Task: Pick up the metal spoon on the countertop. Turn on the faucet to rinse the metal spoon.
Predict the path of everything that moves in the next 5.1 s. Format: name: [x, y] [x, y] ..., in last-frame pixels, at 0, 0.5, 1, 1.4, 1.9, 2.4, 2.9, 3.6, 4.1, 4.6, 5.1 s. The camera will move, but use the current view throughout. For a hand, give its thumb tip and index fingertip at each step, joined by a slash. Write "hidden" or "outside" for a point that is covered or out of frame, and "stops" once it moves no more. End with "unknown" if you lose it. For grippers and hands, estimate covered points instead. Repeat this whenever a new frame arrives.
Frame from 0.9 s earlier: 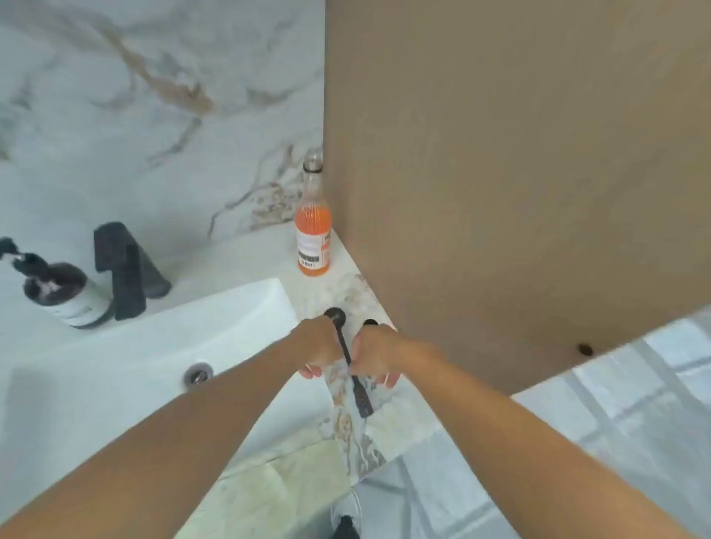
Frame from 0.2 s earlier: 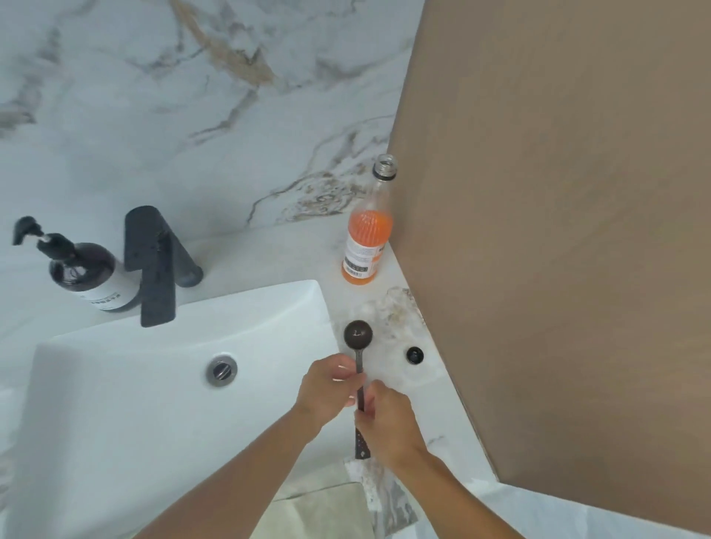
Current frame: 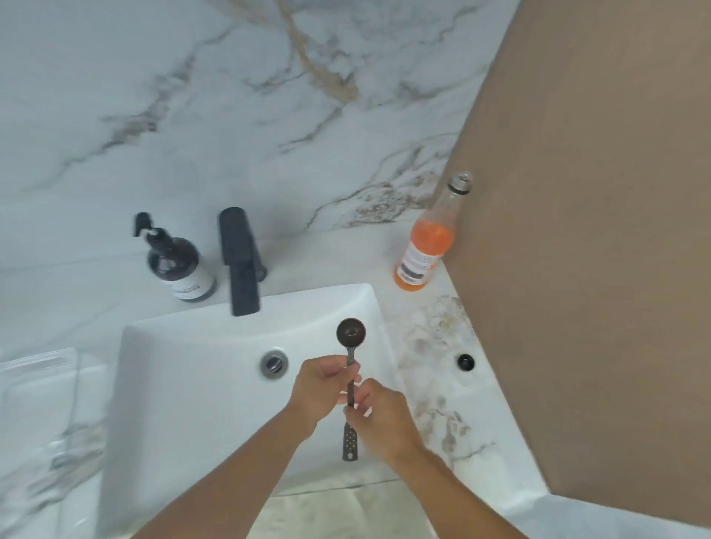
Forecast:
dark metal long-handled spoon: [351, 388] [243, 409] [258, 392] [263, 389] [255, 386] [261, 394] [284, 371] [294, 337] [292, 290] [275, 281] [277, 281]
left hand: [356, 369]/[360, 375] [252, 382]/[254, 387] [263, 366]/[267, 367] [268, 345]/[273, 355] [253, 328]/[261, 335] [249, 337]/[265, 351] [258, 340]/[261, 362] [247, 332]/[256, 334] [259, 338]/[266, 347] [257, 335]/[271, 342] [253, 319]/[264, 340]
right hand: [349, 406]/[355, 408] [221, 282]/[229, 274] [247, 250]/[243, 250] [252, 331]/[261, 337] [245, 325]/[239, 325] [252, 323]/[243, 329] [270, 328]/[257, 338] [247, 320]/[259, 347] [253, 320]/[278, 315] [258, 310]/[260, 322] [260, 309]/[257, 316]

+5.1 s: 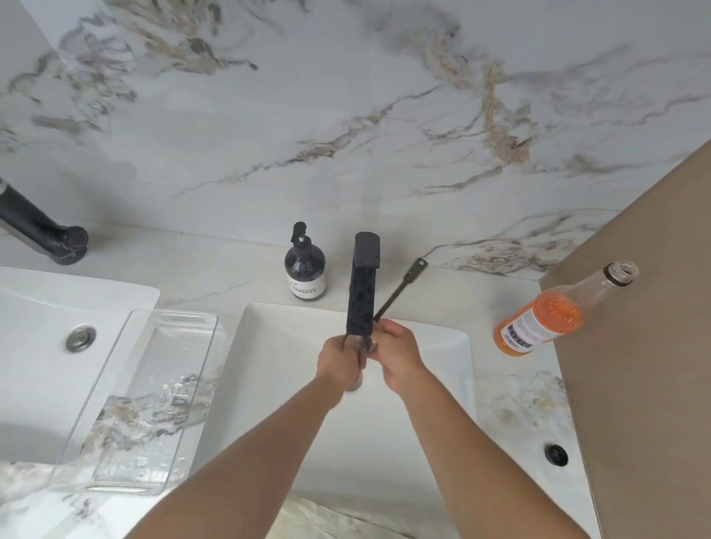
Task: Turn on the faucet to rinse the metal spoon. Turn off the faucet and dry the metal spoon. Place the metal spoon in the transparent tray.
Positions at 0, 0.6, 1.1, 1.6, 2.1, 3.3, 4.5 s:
dark metal long-handled spoon: [386, 308] [387, 367] [383, 360] [355, 395] [373, 363] [376, 372] [296, 299]
left hand: [354, 336]/[361, 359] [353, 364]/[353, 360] [346, 356]/[352, 362] [370, 345]/[377, 355] [388, 317]/[389, 319] [373, 393]/[389, 395] [282, 350]/[286, 333]
right hand: [365, 329]/[360, 335] [406, 312]/[396, 305] [397, 318]/[384, 283] [358, 403]/[342, 397] [361, 401]/[354, 399] [367, 439]/[371, 443] [263, 382]/[273, 384]

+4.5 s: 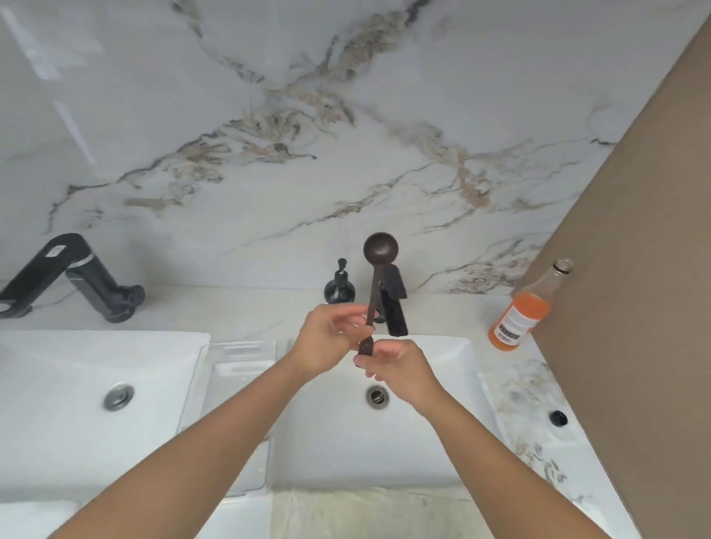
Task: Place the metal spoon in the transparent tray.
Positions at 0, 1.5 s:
dark metal long-handled spoon: [374, 295] [237, 408]
left hand: [369, 330]/[377, 313] [236, 430]/[233, 423]
right hand: [354, 360]/[359, 364] [231, 462]/[233, 451]

